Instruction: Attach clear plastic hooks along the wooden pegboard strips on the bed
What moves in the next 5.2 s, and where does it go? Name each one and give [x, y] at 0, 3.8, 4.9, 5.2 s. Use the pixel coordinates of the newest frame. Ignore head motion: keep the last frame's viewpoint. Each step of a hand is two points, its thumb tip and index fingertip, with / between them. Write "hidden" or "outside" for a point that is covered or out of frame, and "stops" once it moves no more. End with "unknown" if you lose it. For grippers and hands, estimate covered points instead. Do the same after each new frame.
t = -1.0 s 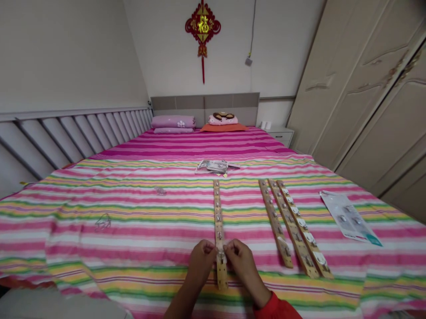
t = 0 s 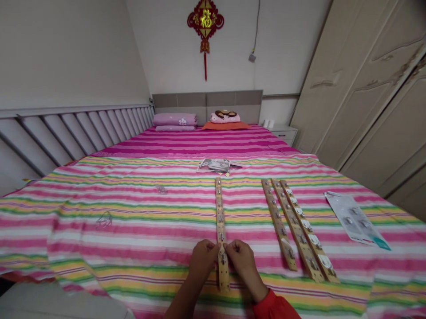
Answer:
clear plastic hook: [222, 253] [223, 245] stops
clear plastic hook: [162, 189] [158, 190] [200, 233] [221, 271]
left hand: [219, 243]/[216, 253] [154, 189]/[155, 188] [195, 237]/[195, 234] [214, 271]/[213, 271]

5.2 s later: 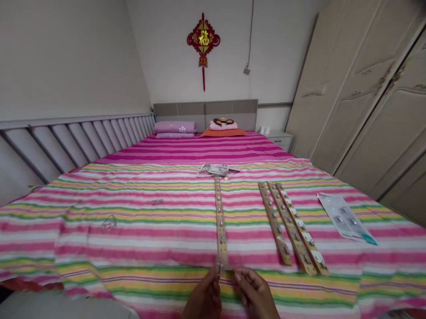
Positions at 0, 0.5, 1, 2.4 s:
left hand: [215, 268]/[214, 267] [222, 274]/[220, 279] [222, 259]/[217, 268] [224, 242]/[219, 259]
right hand: [235, 272]/[233, 273] [232, 265]/[233, 274] [225, 252]/[229, 259] [226, 256]/[227, 268]

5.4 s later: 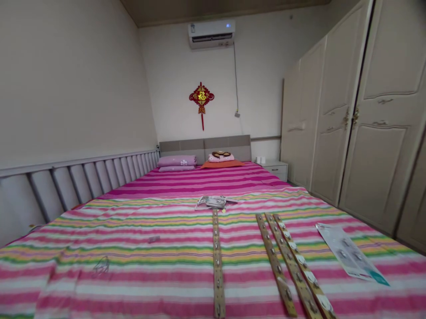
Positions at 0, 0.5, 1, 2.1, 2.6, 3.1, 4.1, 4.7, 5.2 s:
wooden pegboard strip: [217, 261] [217, 261] [217, 261] [217, 261] [217, 261] [216, 257] [202, 238] [178, 230] [176, 230]

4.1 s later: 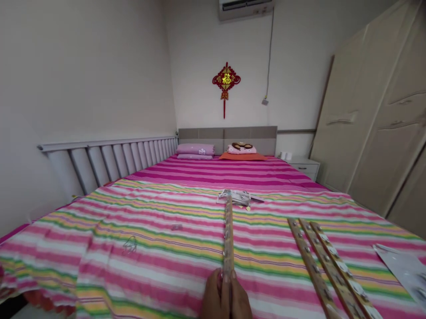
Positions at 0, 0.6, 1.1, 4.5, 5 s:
wooden pegboard strip: [228, 235] [202, 222] [200, 221] [283, 264] [289, 267]
left hand: [223, 276]/[222, 270] [195, 237]/[197, 246] unknown
right hand: [230, 271]/[220, 277] [207, 232]/[204, 248] [205, 241]/[203, 253] unknown

